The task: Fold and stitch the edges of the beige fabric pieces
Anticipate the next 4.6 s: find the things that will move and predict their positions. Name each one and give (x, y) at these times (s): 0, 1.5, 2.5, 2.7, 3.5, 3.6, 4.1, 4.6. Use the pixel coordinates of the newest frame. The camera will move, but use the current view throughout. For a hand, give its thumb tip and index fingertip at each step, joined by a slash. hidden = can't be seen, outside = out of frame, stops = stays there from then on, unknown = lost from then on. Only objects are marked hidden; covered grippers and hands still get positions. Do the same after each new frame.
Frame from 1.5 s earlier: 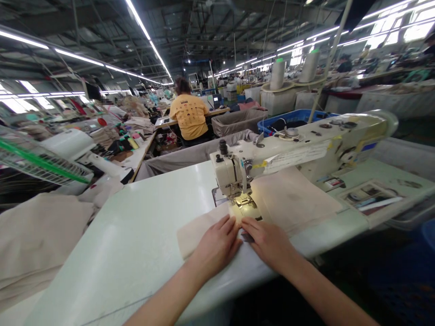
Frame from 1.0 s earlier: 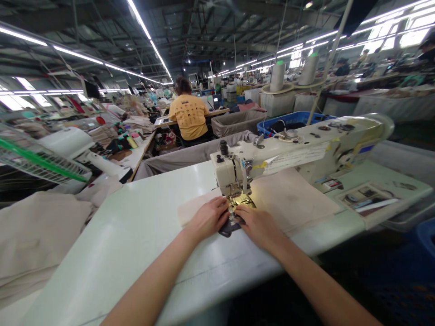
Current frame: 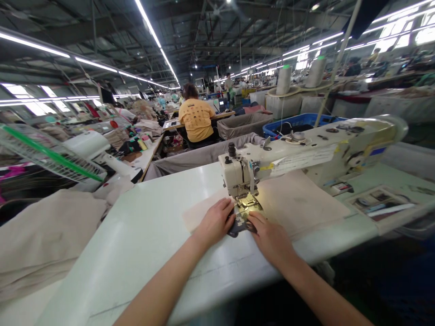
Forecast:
folded beige fabric piece: (209, 209) (213, 232) (211, 225) (211, 225) (212, 211) (212, 207) (210, 202) (210, 202)
pink thread snips: hidden (258, 249) (252, 237) (252, 236) hidden hidden hidden hidden
left hand: (235, 217)/(238, 209) (243, 233)/(246, 220) (242, 225)/(244, 210) (242, 224)/(244, 209) (242, 224)/(242, 226) (241, 219)/(240, 221) (237, 211)/(240, 209) (237, 212)/(240, 208)
right hand: (254, 228)/(245, 219) (264, 243)/(247, 239) (260, 233)/(247, 232) (260, 232)/(247, 232) (254, 224)/(241, 221) (251, 220)/(240, 218) (256, 226)/(241, 219) (257, 228)/(242, 218)

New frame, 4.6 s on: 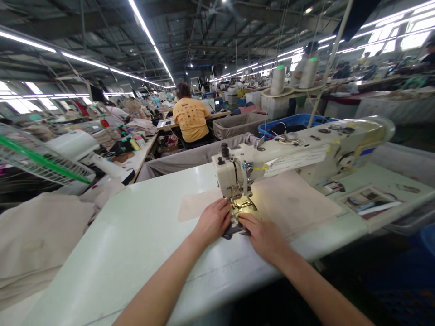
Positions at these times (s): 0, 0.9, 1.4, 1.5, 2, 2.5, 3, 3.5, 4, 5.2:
folded beige fabric piece: (204, 204) (239, 258) (239, 255) (239, 255) (239, 241) (235, 228) (236, 227) (237, 226) (232, 243) (227, 237)
pink thread snips: hidden (245, 237) (245, 234) (245, 235) (252, 249) (248, 224) (252, 224) (252, 224) (270, 237) (265, 236)
left hand: (231, 214)/(234, 210) (230, 225)/(235, 218) (231, 223)/(236, 215) (231, 223)/(236, 215) (241, 251)/(246, 238) (233, 229)/(237, 224) (233, 232)/(237, 220) (233, 231)/(237, 219) (232, 260)/(232, 232) (239, 277)/(237, 248)
right hand: (252, 230)/(237, 220) (243, 236)/(237, 228) (245, 234)/(238, 226) (245, 234)/(237, 225) (252, 249)/(242, 237) (249, 225)/(242, 219) (256, 227)/(249, 222) (256, 227)/(248, 222) (251, 220)/(243, 224) (245, 224)/(236, 232)

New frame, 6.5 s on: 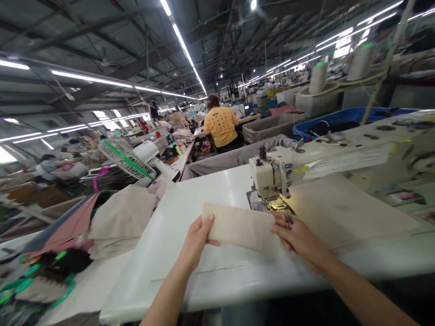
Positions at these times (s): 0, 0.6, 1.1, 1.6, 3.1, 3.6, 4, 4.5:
folded beige fabric piece: (240, 228) (240, 178) hidden hidden (247, 168) stops
beige fabric piece: (343, 213) (337, 205) (336, 204) (337, 196) (258, 229) (255, 236) (259, 240) (262, 246)
pink thread snips: (288, 220) (354, 236) (345, 233) (349, 221) hidden (296, 234) (299, 238) (302, 241)
left hand: (215, 215)/(216, 214) (242, 195)/(241, 183) (268, 216)/(269, 218) (315, 245)/(324, 241) (233, 226)/(233, 236) (228, 235)/(222, 225) (229, 243)/(235, 238) (230, 246)/(235, 241)
right hand: (270, 224)/(266, 214) (342, 234)/(330, 225) (334, 233)/(330, 234) (339, 217)/(333, 220) (286, 236)/(296, 240) (282, 232)/(281, 234) (284, 235)/(284, 235) (286, 238)/(287, 238)

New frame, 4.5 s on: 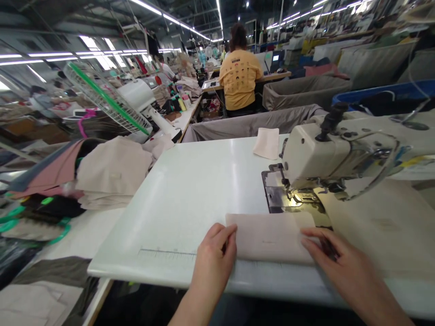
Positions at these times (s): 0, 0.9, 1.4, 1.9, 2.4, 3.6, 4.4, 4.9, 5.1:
beige fabric piece: (271, 237) (267, 235) (265, 235) (265, 235) (267, 225) (274, 192) (276, 186) (271, 168) (272, 168)
pink thread snips: (327, 247) (329, 243) (325, 239) (325, 240) (308, 239) (293, 229) (296, 230) hidden hidden
left hand: (233, 233)/(239, 226) (235, 228)/(239, 227) (235, 231)/(236, 224) (235, 230)/(236, 226) (236, 214)/(238, 215) (278, 184)/(279, 178) (288, 226)/(294, 222) (283, 204)/(286, 205) (283, 203)/(289, 201)
right hand: (306, 239)/(303, 235) (308, 231)/(300, 232) (307, 231)/(299, 235) (305, 230)/(298, 234) (309, 235)/(299, 230) (292, 227)/(290, 225) (298, 228)/(289, 219) (299, 217)/(286, 206) (301, 220)/(286, 207)

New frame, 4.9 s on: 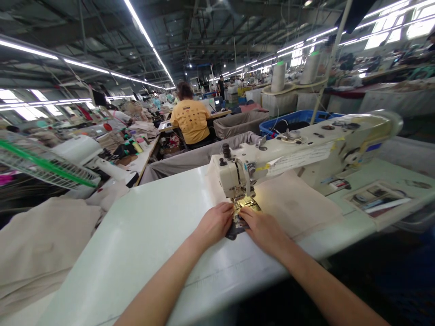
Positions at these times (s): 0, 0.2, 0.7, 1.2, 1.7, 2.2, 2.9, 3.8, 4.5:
beige fabric piece: (220, 190) (220, 190) (220, 190) (213, 230) (212, 231) (207, 209) (206, 210) (224, 227) (211, 234)
pink thread snips: hidden hidden hidden (252, 236) (251, 239) hidden hidden (266, 239) (255, 246)
left hand: (234, 217)/(238, 217) (233, 216)/(239, 213) (232, 216)/(238, 208) (248, 247)/(250, 239) (243, 244)/(249, 235) (234, 217)/(239, 215) (234, 215)/(240, 210) (201, 231)/(198, 233) (242, 231)/(245, 220)
right hand: (248, 224)/(238, 218) (249, 225)/(238, 219) (249, 226)/(239, 218) (254, 236)/(242, 229) (254, 236)/(245, 230) (245, 220)/(241, 216) (250, 229)/(241, 219) (265, 238)/(247, 229) (263, 244)/(245, 239)

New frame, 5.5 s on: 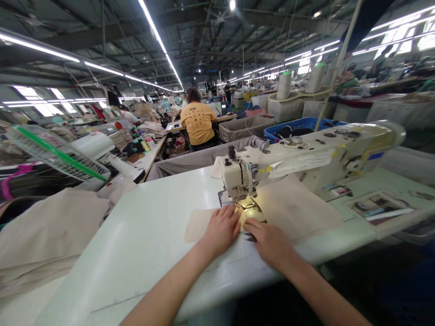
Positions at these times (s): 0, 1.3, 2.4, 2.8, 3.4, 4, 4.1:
beige fabric piece: (211, 224) (210, 203) (241, 252) (240, 240) (239, 229) stops
pink thread snips: (249, 236) hidden (253, 246) (251, 234) (256, 226) stops
left hand: (240, 224)/(243, 214) (237, 216)/(240, 213) (244, 244)/(251, 239) (242, 235)/(248, 234) (239, 224)/(244, 222) (238, 224)/(243, 218) (235, 227)/(241, 219)
right hand: (258, 234)/(243, 231) (253, 226)/(239, 218) (260, 245)/(246, 236) (256, 234)/(244, 230) (259, 229)/(252, 223) stops

